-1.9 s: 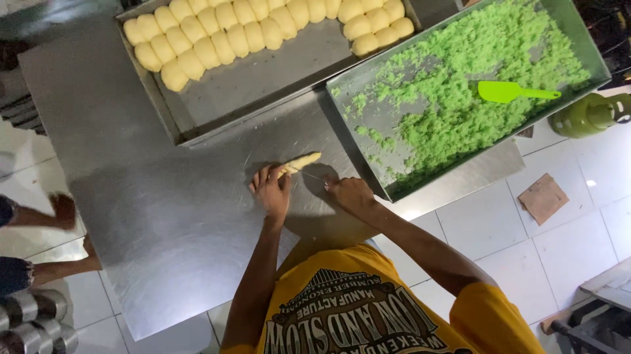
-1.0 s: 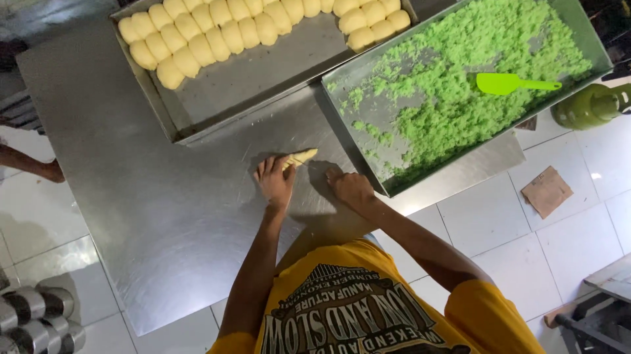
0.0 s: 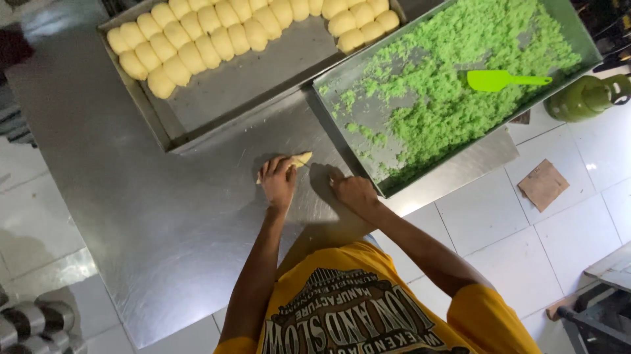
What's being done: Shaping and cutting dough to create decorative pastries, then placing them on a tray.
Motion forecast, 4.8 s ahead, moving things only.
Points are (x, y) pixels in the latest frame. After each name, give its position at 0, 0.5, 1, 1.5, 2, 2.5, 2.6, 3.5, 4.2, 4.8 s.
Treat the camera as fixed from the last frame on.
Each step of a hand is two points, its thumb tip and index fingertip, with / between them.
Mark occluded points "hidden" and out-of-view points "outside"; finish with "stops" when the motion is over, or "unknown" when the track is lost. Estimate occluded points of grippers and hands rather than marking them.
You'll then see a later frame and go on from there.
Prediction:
scored dough strip: (294, 161) (295, 160) (294, 162) (288, 169) (289, 168) (299, 198) (301, 198) (298, 195) (302, 198) (302, 214)
steel knife: (320, 172) (325, 172) (348, 182) (334, 138) (324, 136) stops
left hand: (296, 167)/(293, 160) (298, 164)/(297, 154) (292, 174)/(279, 155) (269, 192)/(259, 180) (267, 182)/(262, 182) (257, 213)/(255, 208) (267, 221)/(262, 209) (268, 203)/(243, 185) (254, 214)/(250, 218) (258, 215)/(258, 219)
right hand: (332, 185)/(336, 170) (338, 184)/(342, 167) (351, 194)/(354, 180) (344, 172)/(342, 155) (315, 166)/(318, 159) (347, 198)/(346, 193) (345, 205)/(343, 194) (337, 199)/(345, 175) (349, 202)/(353, 196) (346, 200)/(348, 202)

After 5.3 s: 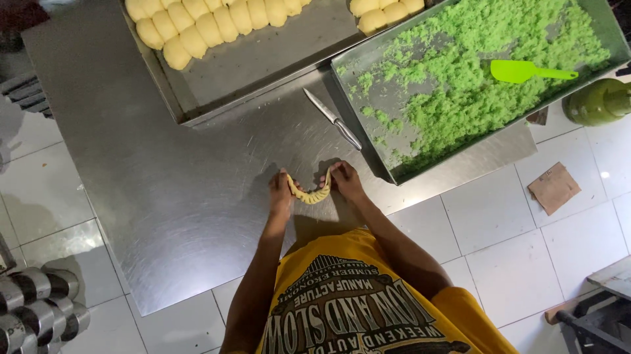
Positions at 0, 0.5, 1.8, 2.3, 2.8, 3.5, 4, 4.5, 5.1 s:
scored dough strip: (311, 198) (310, 195) (310, 193) (308, 191) (307, 191) (310, 192) (283, 176) (237, 152) (234, 152)
left hand: (282, 170)/(289, 176) (286, 169)/(289, 176) (301, 176)/(302, 177) (296, 172)/(297, 181) (295, 176)/(297, 176) (305, 186)/(306, 185) (270, 165)/(271, 161) (223, 141)/(224, 139) (214, 136)/(215, 138)
right hand: (333, 167)/(332, 167) (321, 163)/(322, 166) (308, 172)/(306, 168) (314, 173)/(306, 168) (308, 183)/(304, 168) (312, 178)/(309, 163) (288, 159)/(281, 153) (233, 136)/(230, 138) (231, 133)/(228, 134)

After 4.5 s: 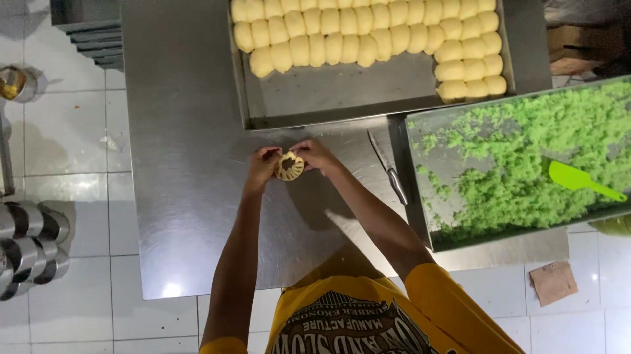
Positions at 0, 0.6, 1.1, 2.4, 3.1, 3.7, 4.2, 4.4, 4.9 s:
scored dough strip: (289, 166) (285, 164) (285, 153) (289, 157) stops
yellow dough piece: (261, 62) (261, 62) (261, 62) (246, 55) (224, 109) (344, 197) (337, 147) (340, 150) (362, 146)
left hand: (281, 153)/(282, 150) (275, 146)/(274, 148) (286, 168)/(280, 154) (242, 52)/(233, 56) (214, 102)/(209, 101) (341, 177)/(336, 174) (330, 185)/(332, 152) (327, 189)/(331, 156) (368, 161)/(369, 135)
right hand: (294, 152)/(289, 152) (290, 147)/(286, 147) (299, 165)/(292, 156) (358, 211)/(359, 191) (363, 204)/(368, 184) (344, 193)/(343, 190) (353, 183)/(343, 151) (361, 188)/(351, 153) (378, 192)/(389, 169)

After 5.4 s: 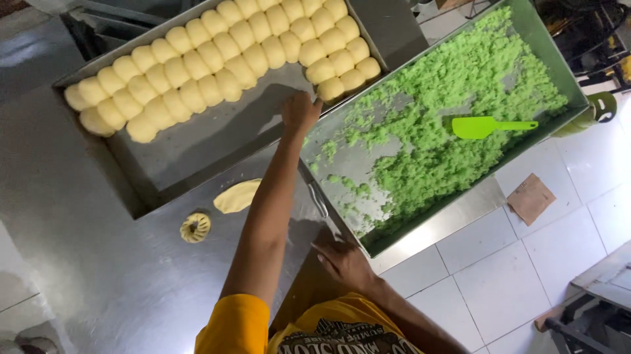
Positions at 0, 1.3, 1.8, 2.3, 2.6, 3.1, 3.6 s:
yellow dough piece: (330, 89) (267, 209) (269, 228) (252, 236) (267, 246) (263, 245) (295, 276)
left hand: (321, 98)/(308, 103) (262, 203)/(250, 215) (266, 222)/(254, 233) (245, 232)/(232, 242) (263, 240)/(251, 248) (257, 240)/(244, 248) (290, 262)/(290, 257)
right hand: (322, 257)/(314, 244) (292, 238)/(279, 220) (279, 252)/(281, 239) (337, 253)/(332, 247) (278, 264)/(282, 253) (339, 267)/(345, 261) (302, 274)/(295, 260)

